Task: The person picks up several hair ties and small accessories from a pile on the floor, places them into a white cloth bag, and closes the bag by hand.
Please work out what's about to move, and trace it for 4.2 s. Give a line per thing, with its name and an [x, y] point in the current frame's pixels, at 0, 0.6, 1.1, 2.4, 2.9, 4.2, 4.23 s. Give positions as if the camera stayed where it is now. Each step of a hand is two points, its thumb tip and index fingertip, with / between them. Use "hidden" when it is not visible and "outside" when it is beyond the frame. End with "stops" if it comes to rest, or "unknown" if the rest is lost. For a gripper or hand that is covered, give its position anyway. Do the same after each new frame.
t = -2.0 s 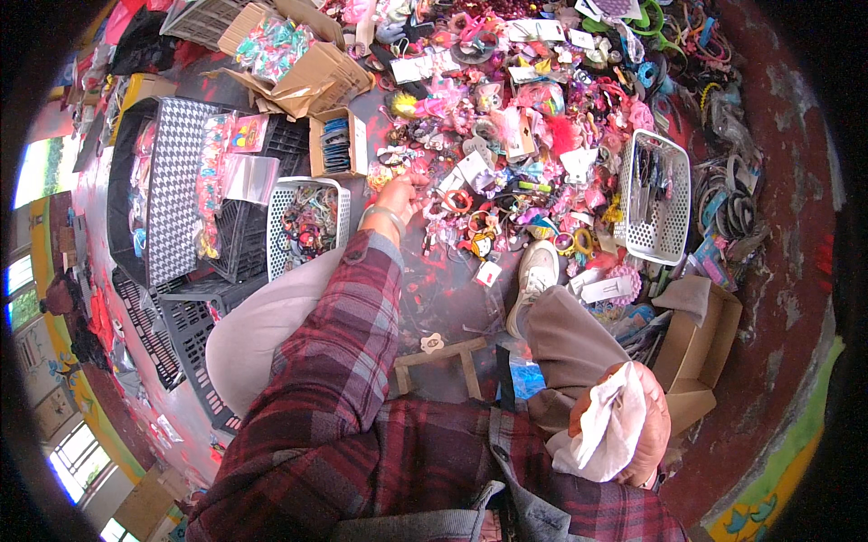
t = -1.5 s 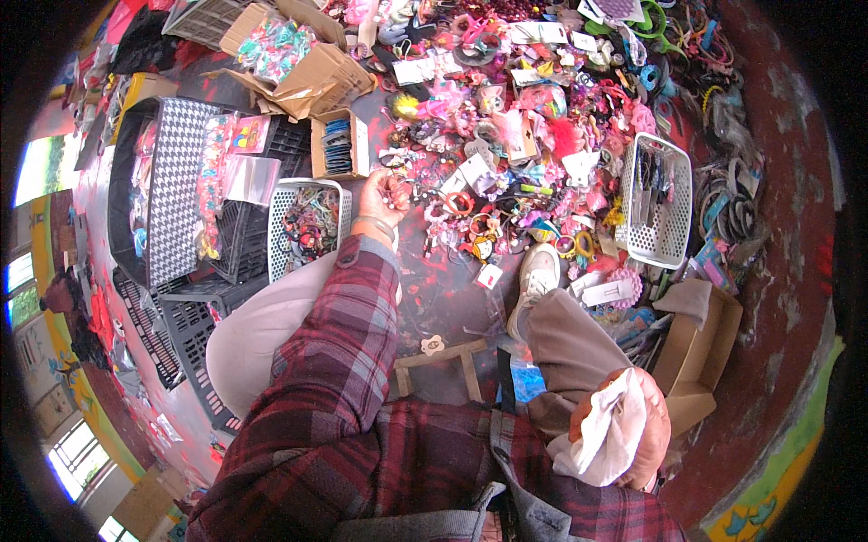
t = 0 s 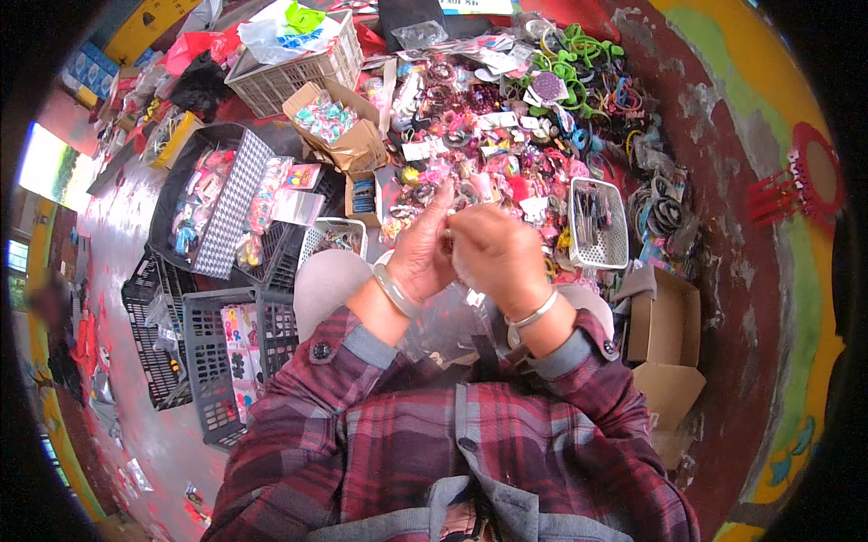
white cloth: [462, 267] [551, 162] [516, 153] [501, 169] [502, 168] [545, 159] [542, 155]
bunch of dark hair ties: [446, 241] [397, 183] [440, 190] [455, 163] [455, 160] [409, 181] [411, 181]
left hand: [440, 179]/[472, 200] [387, 147]/[385, 175] [437, 156]/[432, 170] [478, 166]/[477, 170] [478, 169]/[476, 168] [407, 150]/[408, 157] [409, 150]/[409, 158]
right hand: [464, 228]/[461, 222] [586, 142]/[566, 131] [533, 163]/[532, 122] [516, 156]/[514, 146] [534, 152]/[525, 154] [577, 143]/[562, 131] [572, 143]/[560, 131]

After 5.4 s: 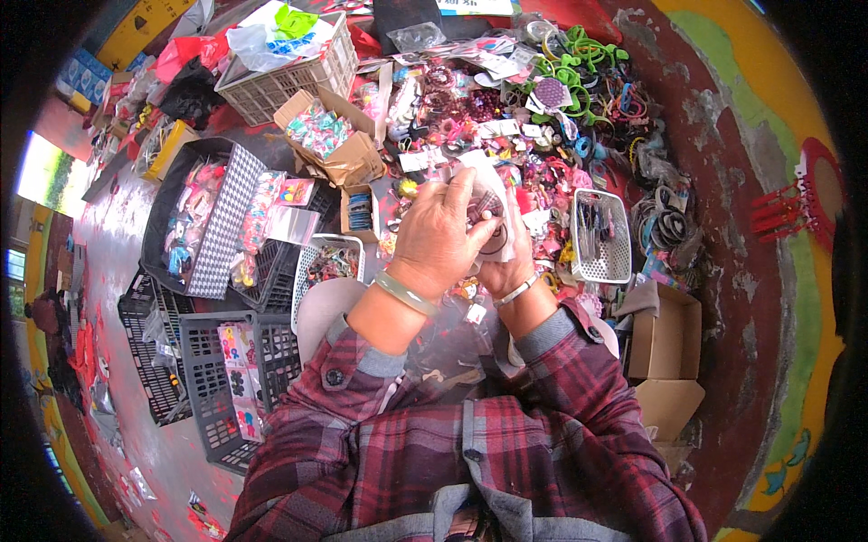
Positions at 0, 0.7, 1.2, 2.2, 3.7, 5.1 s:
white cloth: [488, 187] [497, 172] [509, 166] [473, 207] [443, 185] hidden
bunch of dark hair ties: [486, 220] [503, 218] [504, 191] [492, 199] hidden hidden
left hand: [494, 223]/[477, 186] [502, 229]/[508, 195] [504, 229]/[515, 212] [466, 205]/[482, 200] [439, 200]/[460, 188] [462, 207]/[494, 196]
right hand: [504, 195]/[473, 181] [520, 186]/[495, 178] [527, 182]/[500, 175] [521, 180]/[499, 170] [439, 213]/[428, 181] [471, 189]/[483, 151]

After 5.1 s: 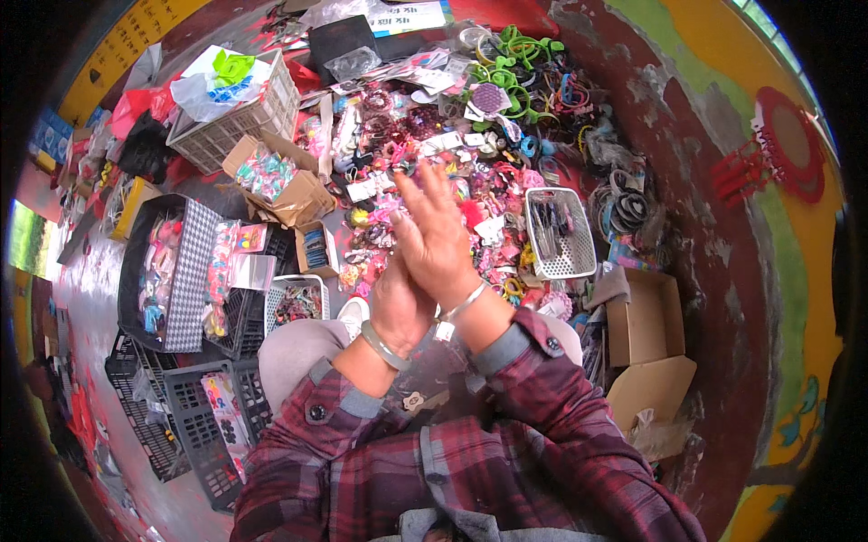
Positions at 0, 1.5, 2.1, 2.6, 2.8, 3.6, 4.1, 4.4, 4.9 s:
left hand: [396, 234]/[428, 217] [372, 237]/[403, 211] [367, 217]/[398, 196] [359, 224]/[391, 200] [378, 226]/[414, 211] [371, 215]/[413, 195] [351, 214]/[380, 190] [372, 222]/[408, 201] [348, 218]/[379, 192]
right hand: [399, 216]/[406, 176] [373, 259]/[366, 221] [390, 246]/[395, 208] [370, 264]/[369, 220] [403, 221]/[410, 180] [394, 226]/[408, 186] [375, 270]/[370, 228] [388, 237]/[392, 195] [371, 271]/[362, 234]

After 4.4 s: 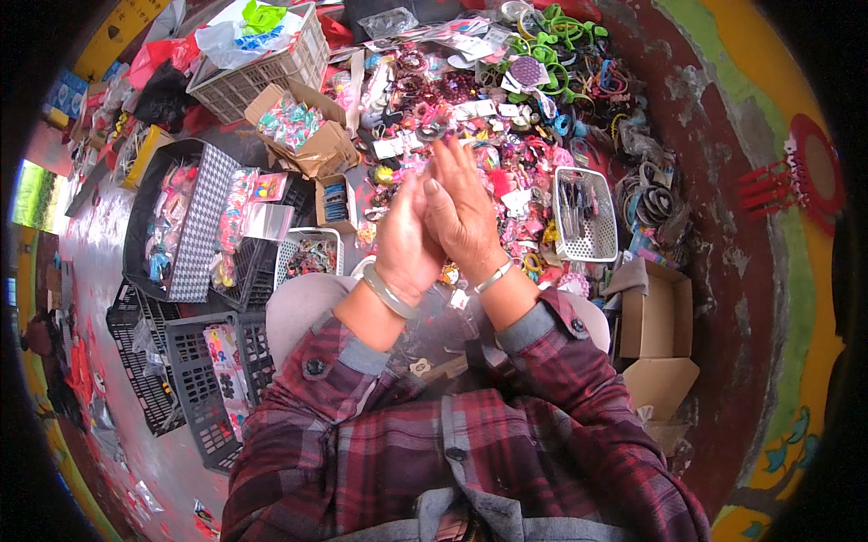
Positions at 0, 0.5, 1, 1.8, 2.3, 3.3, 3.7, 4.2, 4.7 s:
white cloth: hidden hidden hidden [441, 192] [443, 199] [426, 223] [440, 204] [499, 188] [456, 204]
bunch of dark hair ties: hidden hidden hidden hidden hidden hidden hidden [434, 193] [448, 212]
left hand: [408, 174]/[447, 157] [382, 167]/[416, 144] [409, 192]/[435, 167] [398, 170]/[447, 158] [442, 182]/[475, 172] [410, 170]/[447, 155] [429, 183]/[454, 171] [403, 175]/[433, 158] [437, 181]/[456, 173]
right hand: [425, 191]/[433, 148] [403, 225]/[398, 185] [404, 219]/[402, 171] [458, 185]/[459, 171] [446, 177]/[444, 163] [425, 235]/[415, 171] [445, 178]/[433, 163] [517, 149]/[486, 124] [465, 172]/[452, 147]

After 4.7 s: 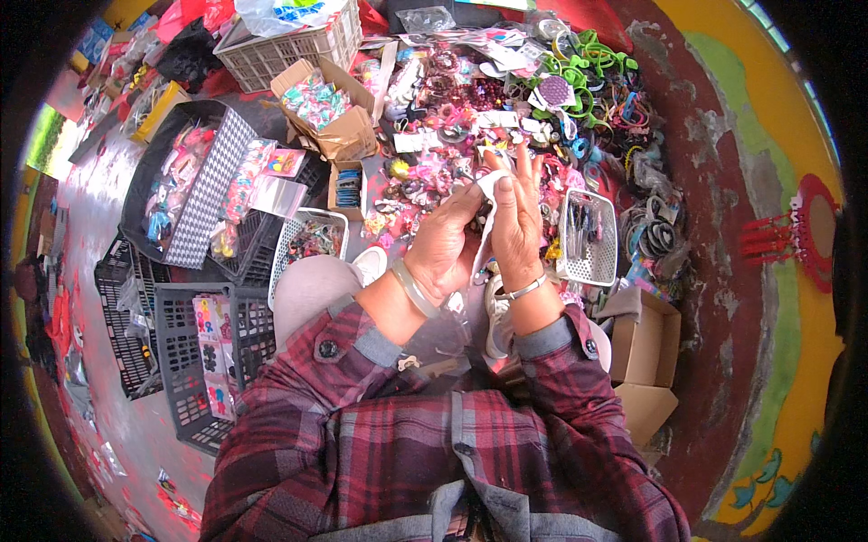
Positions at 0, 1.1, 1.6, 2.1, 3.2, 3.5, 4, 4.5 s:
white cloth: [488, 210] [480, 213] [559, 200] [491, 188] [531, 225] [515, 219] [523, 199] [494, 169]
bunch of dark hair ties: [480, 217] hidden [466, 190] hidden [532, 188] [508, 194] [471, 179] hidden
left hand: [475, 185]/[493, 180] [477, 191]/[499, 178] [428, 159]/[466, 157] [482, 189]/[489, 163] [505, 198]/[500, 194] [510, 197]/[502, 181] [446, 169]/[468, 159] [470, 171]/[490, 162]
right hand: [504, 181]/[493, 155] [507, 176]/[500, 148] [617, 173]/[582, 140] [503, 179]/[484, 163] [573, 171]/[530, 141] [545, 174]/[499, 173] [570, 181]/[530, 153] [481, 180]/[493, 149]

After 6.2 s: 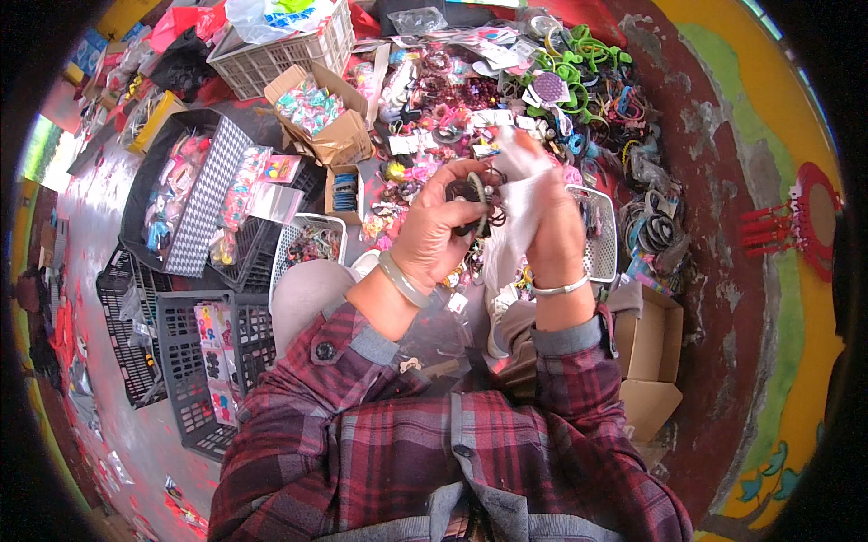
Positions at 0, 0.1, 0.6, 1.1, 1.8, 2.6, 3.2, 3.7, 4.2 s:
white cloth: [518, 203] [478, 212] [525, 196] [477, 215] [493, 211] [484, 209] [496, 191] [524, 203] [488, 209]
left hand: [479, 206]/[478, 167] [489, 213]/[487, 171] [485, 203]/[483, 173] [458, 185]/[482, 171] [470, 192]/[493, 172] [445, 171]/[476, 168] [496, 207]/[501, 188] [443, 175]/[460, 166] [488, 200]/[507, 189]
right hand: [554, 165]/[518, 140] [489, 186]/[482, 159] [557, 172]/[522, 162] [489, 176]/[491, 149] [513, 174]/[499, 160] [510, 176]/[480, 159] [521, 168]/[496, 147] [592, 171]/[555, 134] [502, 179]/[475, 174]

